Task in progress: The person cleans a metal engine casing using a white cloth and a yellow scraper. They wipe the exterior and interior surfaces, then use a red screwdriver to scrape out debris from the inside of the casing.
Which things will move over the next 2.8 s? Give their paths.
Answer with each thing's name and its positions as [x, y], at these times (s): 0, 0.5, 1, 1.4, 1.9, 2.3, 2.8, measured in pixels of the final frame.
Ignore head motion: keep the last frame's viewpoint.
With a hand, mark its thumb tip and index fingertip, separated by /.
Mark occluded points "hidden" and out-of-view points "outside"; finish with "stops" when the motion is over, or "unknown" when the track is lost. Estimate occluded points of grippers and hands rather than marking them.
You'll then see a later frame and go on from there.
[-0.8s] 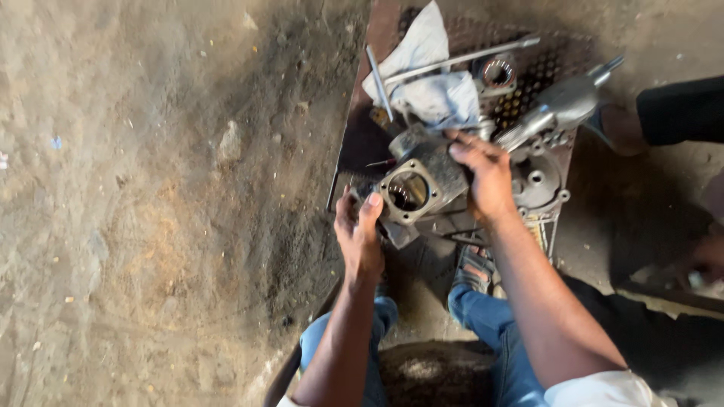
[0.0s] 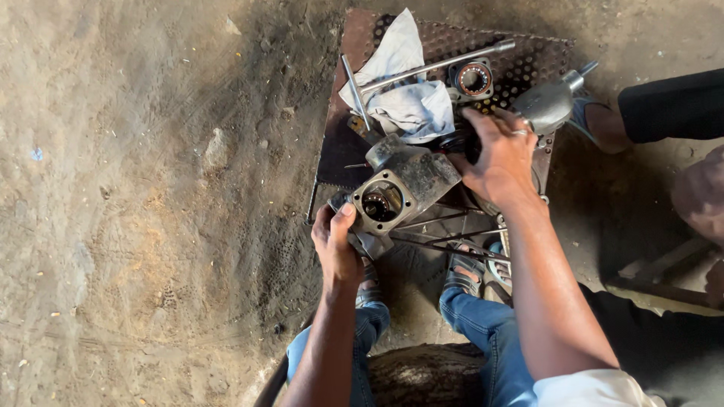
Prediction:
steel worm gear shaft: [462, 140] [463, 140] [477, 130] [468, 102] [398, 130] [378, 137] [377, 152]
left hand: [343, 212]/[351, 205] [344, 212]/[351, 204] [347, 205]/[351, 204] [351, 202]/[330, 186] [347, 181]/[342, 135] [395, 150]/[363, 103] [399, 164]/[372, 119]
right hand: [456, 161]/[468, 113] [446, 153]/[465, 122] [474, 152]/[492, 126] [485, 140]/[472, 101] [390, 176]/[397, 126] [359, 197]/[377, 137] [451, 214]/[446, 215]

